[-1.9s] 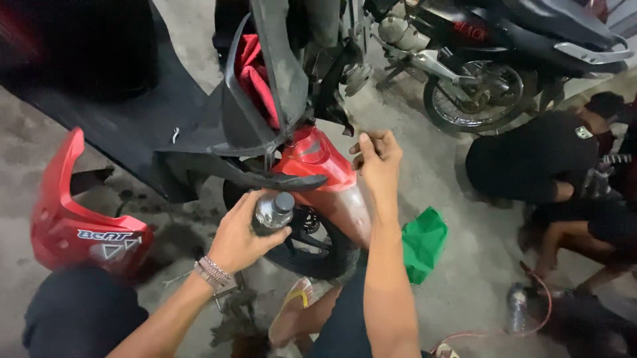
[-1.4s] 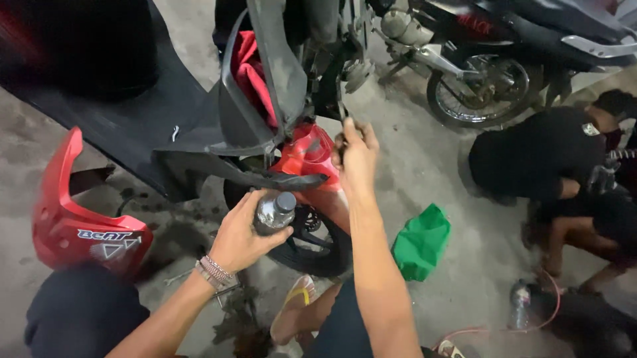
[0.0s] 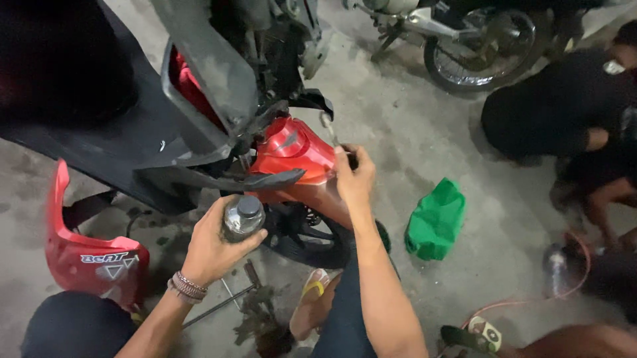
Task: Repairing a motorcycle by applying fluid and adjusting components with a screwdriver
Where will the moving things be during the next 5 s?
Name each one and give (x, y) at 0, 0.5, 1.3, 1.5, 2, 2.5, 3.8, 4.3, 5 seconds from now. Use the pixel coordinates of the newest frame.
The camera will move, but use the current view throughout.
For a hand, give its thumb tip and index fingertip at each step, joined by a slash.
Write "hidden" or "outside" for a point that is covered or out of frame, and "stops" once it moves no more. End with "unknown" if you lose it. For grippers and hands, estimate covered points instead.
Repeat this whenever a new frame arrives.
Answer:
clear plastic bottle of greenish fluid with dark cap: (242, 222) (250, 223) (220, 238) (209, 239) (223, 232) (211, 238) (181, 288) stops
dirty toothbrush: (333, 137) (346, 131) (226, 211) (217, 217) (223, 211) (239, 206) (242, 216) stops
left hand: (263, 233)/(242, 199) (267, 239)/(253, 202) (242, 263)/(240, 212) (240, 254)/(224, 213) (249, 244)/(231, 205) (234, 250)/(218, 209) (222, 255)/(199, 257) (225, 254)/(207, 248) (226, 257)/(204, 262)
right hand: (335, 151)/(338, 149) (351, 145)/(351, 143) (249, 236)/(243, 228) (261, 267)/(251, 209) (248, 280)/(235, 224) (260, 211)/(246, 211) (257, 218)/(245, 212) stops

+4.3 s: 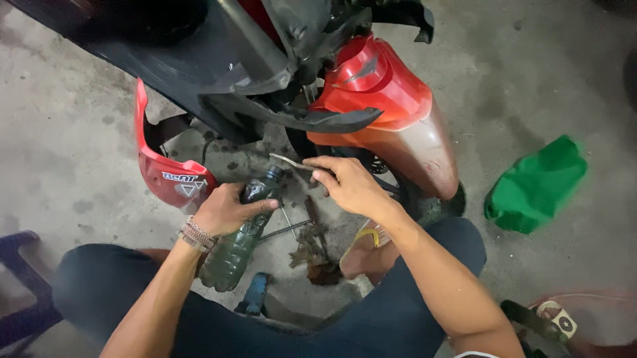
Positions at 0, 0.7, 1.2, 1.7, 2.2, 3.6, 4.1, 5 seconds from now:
clear plastic bottle of greenish fluid with dark cap: (239, 232) (240, 232) (240, 231) (247, 199) (260, 193) (267, 191) (271, 188) (272, 191)
dirty toothbrush: (302, 167) (302, 168) (303, 167) (328, 144) (346, 70) (338, 56) (358, 38) (356, 38)
left hand: (282, 204)/(266, 192) (283, 208)/(261, 206) (280, 207)/(263, 190) (281, 206)/(251, 190) (286, 206)/(267, 167) (301, 205)/(281, 165) stops
right hand: (319, 173)/(308, 163) (319, 175)/(308, 165) (322, 170)/(310, 161) (360, 156)/(342, 141) (352, 78)/(349, 77) (348, 70)/(343, 70) (370, 47)/(358, 30) (357, 42)/(367, 31)

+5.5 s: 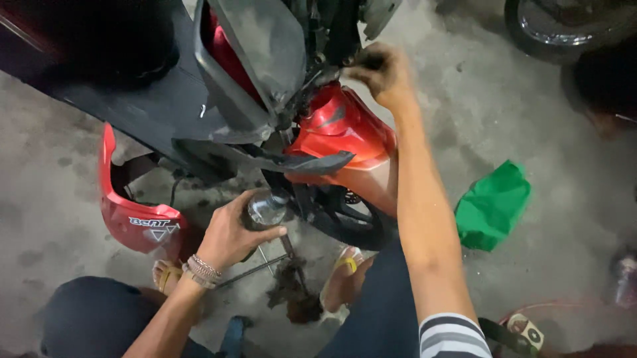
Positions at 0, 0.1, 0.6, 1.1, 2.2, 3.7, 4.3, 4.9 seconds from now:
dirty toothbrush: (344, 70) (344, 70) (353, 78) (344, 77) (358, 69) (354, 72) (351, 65) (357, 65)
left hand: (281, 233)/(261, 194) (283, 233)/(262, 190) (280, 232)/(265, 194) (283, 233)/(268, 191) (291, 233)/(275, 190) stops
right hand: (348, 73)/(357, 66) (351, 71)/(361, 68) (355, 78)/(359, 63) (357, 80)/(348, 78) (369, 72)/(360, 57) (364, 89)/(358, 69) (370, 75)/(358, 66) (368, 58)/(367, 55)

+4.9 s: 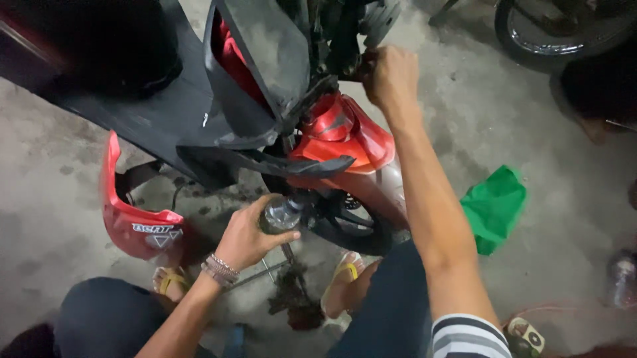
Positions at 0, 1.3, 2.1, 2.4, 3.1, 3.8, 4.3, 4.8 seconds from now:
dirty toothbrush: (356, 75) hidden hidden hidden (312, 133) (309, 130) hidden hidden
right hand: (367, 67)/(366, 65) (363, 56)/(368, 46) (294, 115)/(309, 108) (299, 118)/(296, 106) (321, 135)/(331, 130) (318, 135)/(318, 125) (325, 93)/(316, 84) (336, 74)/(325, 58)

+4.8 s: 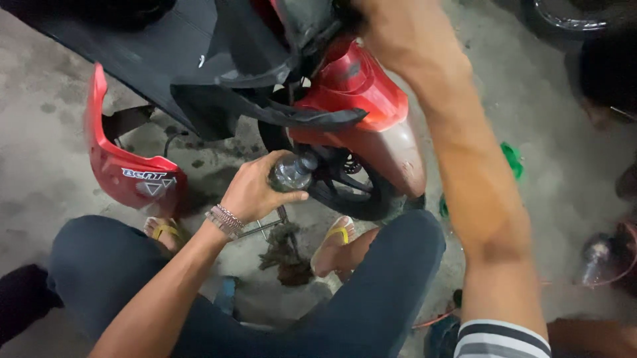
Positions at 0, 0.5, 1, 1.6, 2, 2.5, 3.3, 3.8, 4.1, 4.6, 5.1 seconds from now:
dirty toothbrush: hidden hidden hidden hidden (337, 50) (374, 41) (359, 53) (398, 47) (369, 48) (378, 18) (364, 79)
right hand: (362, 24)/(352, 4) (337, 30)/outside (342, 19)/outside (329, 45)/outside (333, 53)/(337, 32) (374, 46)/(385, 39) (360, 57)/(369, 45) (407, 52)/(419, 34) (386, 43)/(398, 41) (376, 21)/(383, 9) (389, 85)/(382, 83)

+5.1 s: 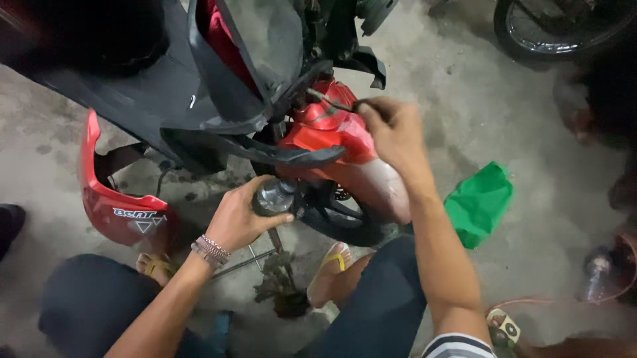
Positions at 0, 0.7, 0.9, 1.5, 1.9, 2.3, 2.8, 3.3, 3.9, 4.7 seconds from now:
dirty toothbrush: (340, 105) (314, 116) (339, 114) (345, 111) (350, 104) (323, 103) (343, 93) (365, 84) (367, 72) (387, 63)
right hand: (365, 110)/(358, 108) (301, 132)/(308, 145) (348, 130)/(350, 134) (355, 132)/(350, 127) (360, 120)/(364, 98) (332, 100)/(334, 96) (351, 90)/(351, 89) (376, 85)/(381, 81) (371, 74)/(379, 84) (389, 73)/(397, 74)

